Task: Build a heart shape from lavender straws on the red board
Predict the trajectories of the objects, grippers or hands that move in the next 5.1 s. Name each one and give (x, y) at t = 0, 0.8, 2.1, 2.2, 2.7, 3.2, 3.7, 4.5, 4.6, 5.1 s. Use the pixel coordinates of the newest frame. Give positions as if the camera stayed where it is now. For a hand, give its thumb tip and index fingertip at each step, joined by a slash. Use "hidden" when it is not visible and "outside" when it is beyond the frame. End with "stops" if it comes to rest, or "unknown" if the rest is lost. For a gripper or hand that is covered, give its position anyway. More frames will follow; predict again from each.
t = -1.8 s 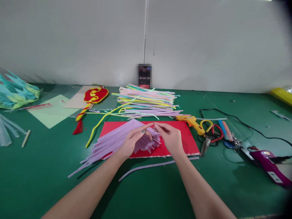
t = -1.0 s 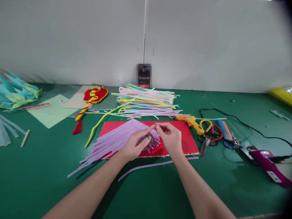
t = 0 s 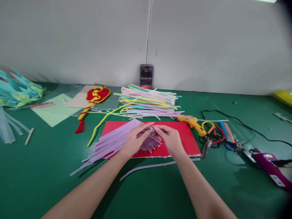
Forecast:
left hand: (150, 131)/(153, 124) (151, 132)/(149, 133) (146, 126)/(147, 129) (146, 127)/(148, 129) (146, 128)/(148, 128) (147, 127)/(147, 129) (137, 112)/(137, 113) (121, 107)/(122, 109) (126, 113)/(130, 110) (133, 124)/(134, 121)
right hand: (155, 128)/(152, 127) (151, 133)/(152, 134) (155, 129)/(148, 128) (155, 128)/(148, 128) (153, 131)/(146, 131) (153, 135)/(146, 127) (170, 119)/(171, 128) (164, 121)/(168, 131) (164, 121)/(168, 131) (168, 118)/(170, 128)

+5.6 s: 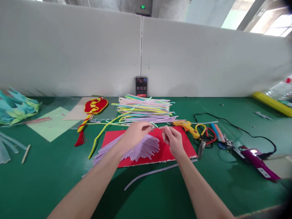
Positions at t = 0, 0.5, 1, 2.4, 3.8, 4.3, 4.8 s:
left hand: (151, 126)/(154, 130) (150, 129)/(152, 128) (149, 130)/(149, 130) (142, 135)/(137, 140) (126, 127)/(132, 123) (127, 125)/(131, 122) (133, 125)/(135, 123)
right hand: (165, 128)/(159, 130) (155, 137)/(149, 128) (154, 139)/(148, 130) (149, 144)/(140, 139) (155, 137)/(149, 128) (155, 137)/(150, 126) (158, 131)/(153, 128)

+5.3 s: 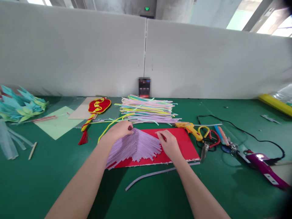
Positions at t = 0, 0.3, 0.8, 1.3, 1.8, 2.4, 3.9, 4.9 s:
V-shaped lavender straw piece: (136, 145) (135, 145) (140, 147) (143, 150) (143, 151) (138, 148) (141, 124) (141, 121)
left hand: (132, 132)/(132, 130) (133, 133)/(134, 130) (142, 133)/(143, 129) (147, 137)/(154, 131) (146, 138)/(154, 130) (145, 137)/(154, 125) (143, 125)/(144, 105) (144, 126)/(146, 106)
right hand: (159, 134)/(156, 134) (159, 134)/(156, 134) (162, 130)/(157, 130) (160, 133)/(153, 129) (156, 138)/(153, 138) (157, 125)/(157, 127) (159, 115)/(160, 117) (149, 118)/(150, 121)

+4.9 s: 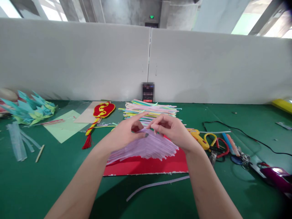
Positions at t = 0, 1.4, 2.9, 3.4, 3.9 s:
V-shaped lavender straw piece: (144, 144) (144, 141) (140, 134) (143, 133) (143, 134)
left hand: (147, 133)/(150, 113) (147, 131)/(147, 108) (139, 118)/(134, 103) (142, 128)/(143, 107) (142, 129)/(145, 108)
right hand: (152, 126)/(154, 128) (155, 127)/(154, 128) (166, 130)/(176, 135) (166, 128)/(165, 128) (166, 128)/(166, 127)

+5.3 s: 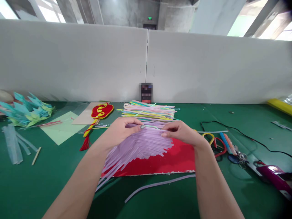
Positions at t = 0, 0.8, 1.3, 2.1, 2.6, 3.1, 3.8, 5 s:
V-shaped lavender straw piece: (138, 143) (141, 147) (143, 133) (149, 117) (148, 119) (148, 116) (147, 120) (148, 118)
left hand: (143, 127)/(143, 127) (146, 129)/(147, 130) (139, 134)/(141, 130) (133, 122)/(150, 117) (133, 120)/(149, 116) (126, 108)/(118, 97) (129, 115)/(138, 106) (124, 110)/(139, 107)
right hand: (161, 135)/(161, 137) (158, 142)/(160, 142) (167, 126)/(168, 129) (166, 115)/(175, 122) (171, 109)/(175, 121) (166, 114)/(169, 118) (161, 119)/(164, 121) (162, 117)/(166, 121)

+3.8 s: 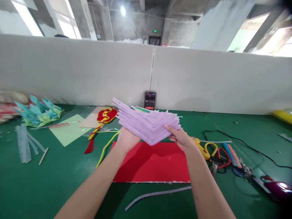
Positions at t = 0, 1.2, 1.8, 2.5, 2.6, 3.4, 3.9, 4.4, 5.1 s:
left hand: (134, 121)/(142, 113) (129, 116)/(143, 113) (141, 123)/(142, 119) (141, 123)/(142, 120) (141, 123)/(142, 119) (144, 124)/(143, 121) (146, 126)/(145, 124) (139, 120)/(138, 122) (140, 121)/(139, 120)

